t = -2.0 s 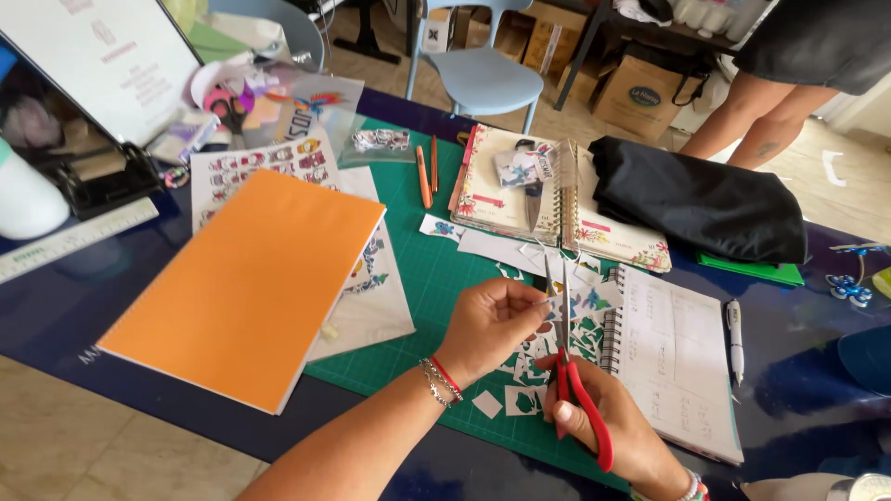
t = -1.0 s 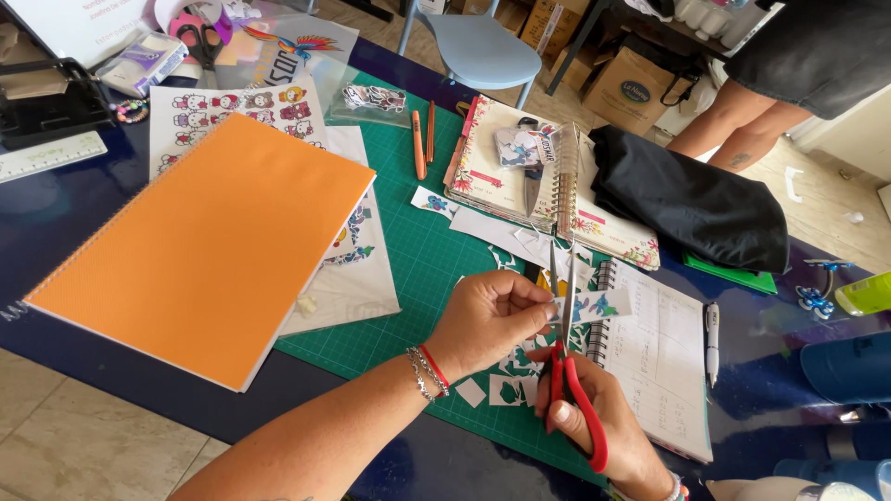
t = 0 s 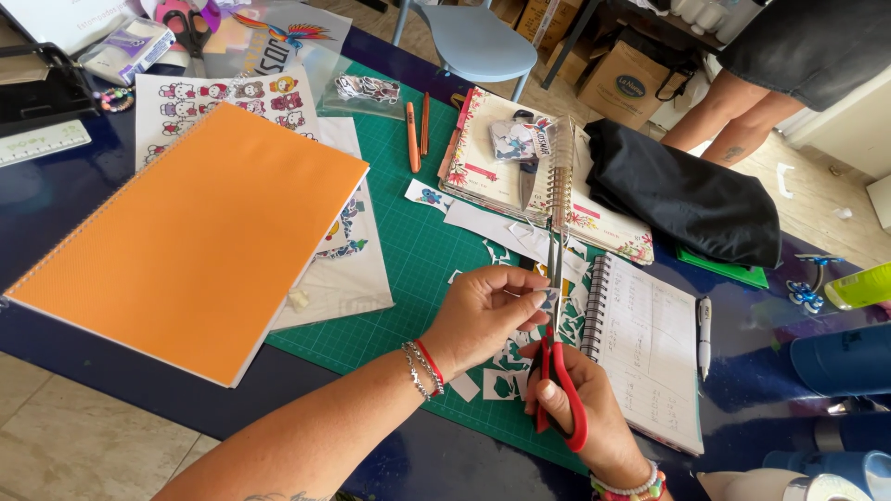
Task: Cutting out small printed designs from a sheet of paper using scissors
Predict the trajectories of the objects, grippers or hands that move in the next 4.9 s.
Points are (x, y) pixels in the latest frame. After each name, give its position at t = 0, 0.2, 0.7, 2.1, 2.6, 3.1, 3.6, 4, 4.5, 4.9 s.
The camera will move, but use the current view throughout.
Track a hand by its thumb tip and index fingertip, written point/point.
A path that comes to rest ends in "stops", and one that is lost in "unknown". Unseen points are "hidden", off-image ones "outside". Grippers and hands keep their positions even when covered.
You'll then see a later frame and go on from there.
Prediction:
tiny blue printed paper cutout: (548, 298) (551, 299) (554, 307) (557, 303) (556, 301) (560, 308) (565, 310) (562, 306) (554, 302) (552, 302)
left hand: (545, 298)/(548, 290) (549, 303)/(548, 290) (556, 313)/(554, 302) (554, 311)/(551, 294) (550, 302)/(550, 294) (554, 312)/(554, 301) (558, 316)/(552, 308) (556, 311)/(553, 302) (550, 299)/(549, 291) (547, 296)/(547, 288)
right hand: (540, 380)/(520, 355) (553, 393)/(525, 343) (546, 397)/(528, 343) (554, 395)/(531, 355) (552, 403)/(527, 357) (557, 402)/(531, 352) (559, 400)/(537, 349) (558, 400)/(534, 354) (551, 400)/(529, 358) (550, 401)/(529, 359)

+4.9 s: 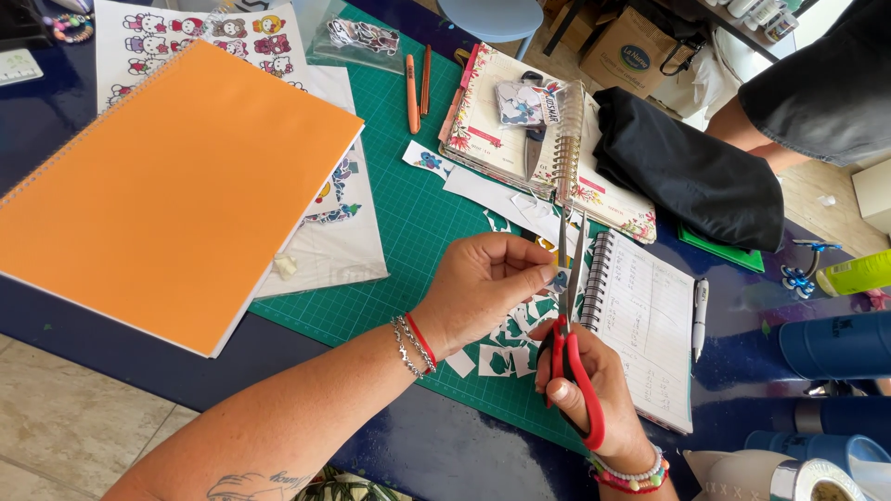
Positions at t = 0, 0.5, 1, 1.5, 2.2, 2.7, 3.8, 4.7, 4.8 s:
left hand: (555, 273)/(554, 264) (559, 287)/(558, 276) (564, 288)/(560, 271) (562, 300)/(557, 288) (559, 298)/(557, 282) (555, 291)/(557, 279) (558, 285)/(556, 269) (563, 294)/(566, 278) (563, 296)/(568, 280)

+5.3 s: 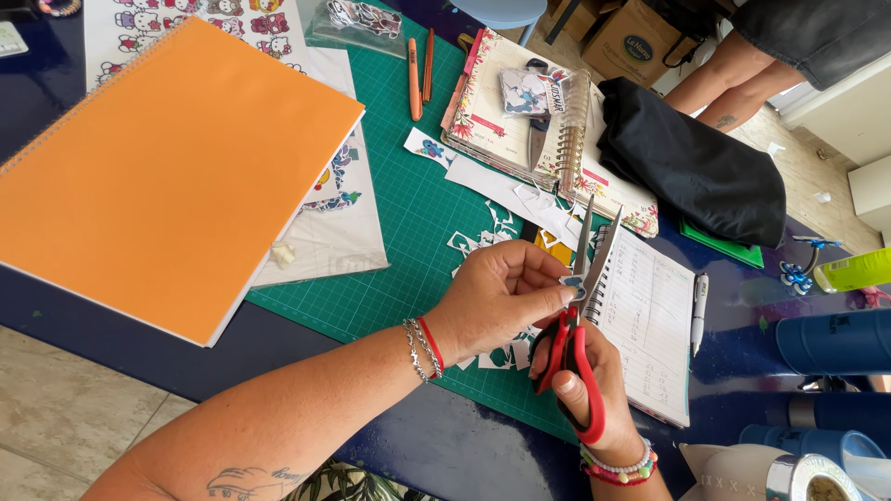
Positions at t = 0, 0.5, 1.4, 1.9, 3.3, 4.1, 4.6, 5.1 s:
left hand: (572, 294)/(565, 280) (560, 271)/(562, 259) (565, 282)/(570, 273) (561, 274)/(563, 266) (565, 280)/(564, 260) (564, 284)/(569, 270) stops

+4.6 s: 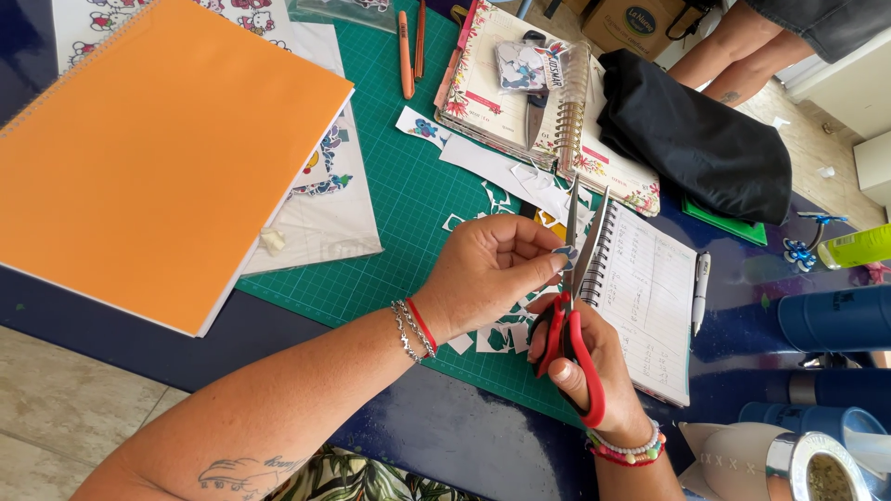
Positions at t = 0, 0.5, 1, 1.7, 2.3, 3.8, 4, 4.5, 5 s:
red-handled scissors: (568, 302) (566, 302) (563, 302) (569, 299) (570, 297) (587, 281) (584, 279) (642, 272) (705, 274)
tiny blue printed paper cutout: (565, 257) (564, 259) (563, 265) (568, 270) (570, 273) (384, 136) hidden hidden hidden
left hand: (562, 264)/(564, 251) (562, 265)/(566, 254) (561, 267)/(561, 260) (565, 274)/(557, 266) (566, 273)/(554, 269) (366, 124)/(372, 148) (331, 140)/(319, 132) (295, 167)/(327, 165) (551, 267)/(528, 239)
right hand: (557, 364)/(529, 311) (555, 363)/(529, 309) (555, 368)/(523, 310) (560, 362)/(533, 312) (557, 358)/(539, 324) (557, 324)/(546, 289) (553, 323)/(545, 286) (608, 301)/(595, 275) (706, 281)/(655, 264)

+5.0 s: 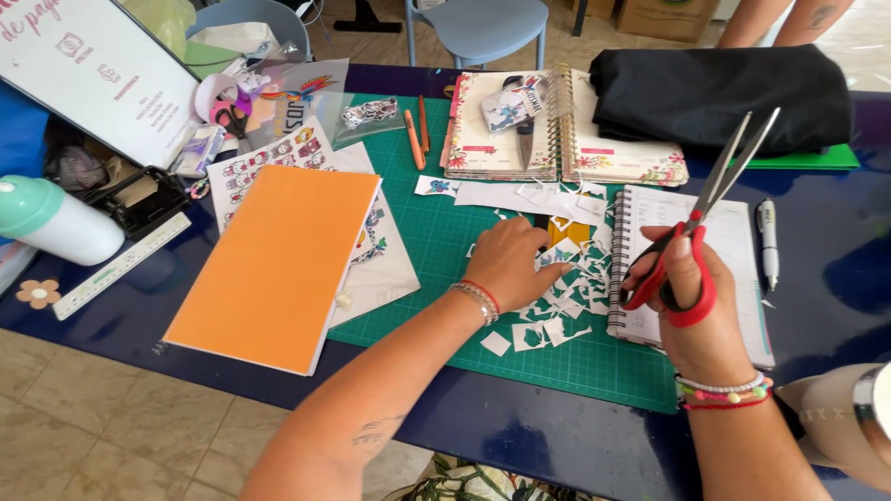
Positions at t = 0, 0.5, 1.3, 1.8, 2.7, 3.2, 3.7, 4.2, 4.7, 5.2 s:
red-handled scissors: (689, 230) (593, 279) (562, 318) (562, 316) (566, 318) (568, 316) (586, 280) (547, 283) stops
paper strip with blue designs: (560, 255) (487, 227) (514, 260) (515, 262) (515, 262) (511, 260) (490, 276) (513, 240) (523, 251) (531, 257)
left hand: (570, 267)/(547, 249) (494, 226)/(504, 210) (517, 295)/(527, 245) (514, 300)/(523, 247) (505, 288)/(519, 246) (501, 290)/(513, 243) (486, 299)/(507, 281) (515, 248)/(518, 231) (523, 255)/(524, 247) (533, 263)/(532, 252)
right hand: (680, 237)/(648, 235) (581, 312)/(570, 299) (567, 368)/(545, 337) (566, 368)/(551, 341) (568, 371)/(559, 344) (566, 369)/(560, 344) (582, 325)/(569, 299) (536, 339)/(526, 293) (524, 344)/(520, 290) (531, 341)/(528, 290)

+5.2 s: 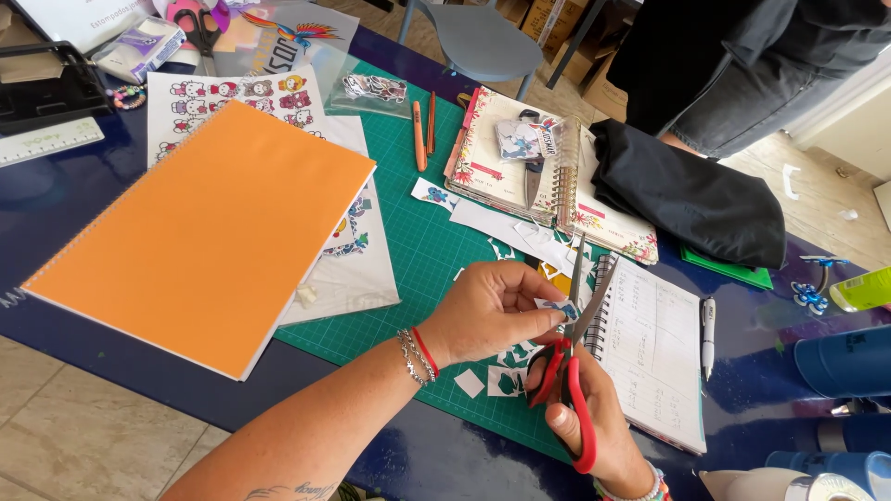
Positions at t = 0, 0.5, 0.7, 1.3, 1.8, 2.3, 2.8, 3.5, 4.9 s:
left hand: (560, 319)/(561, 307) (561, 316)/(565, 303) (561, 315)/(564, 299) (557, 310)/(564, 288) (556, 315)/(559, 302) (557, 316)/(560, 291) (555, 315)/(557, 295) stops

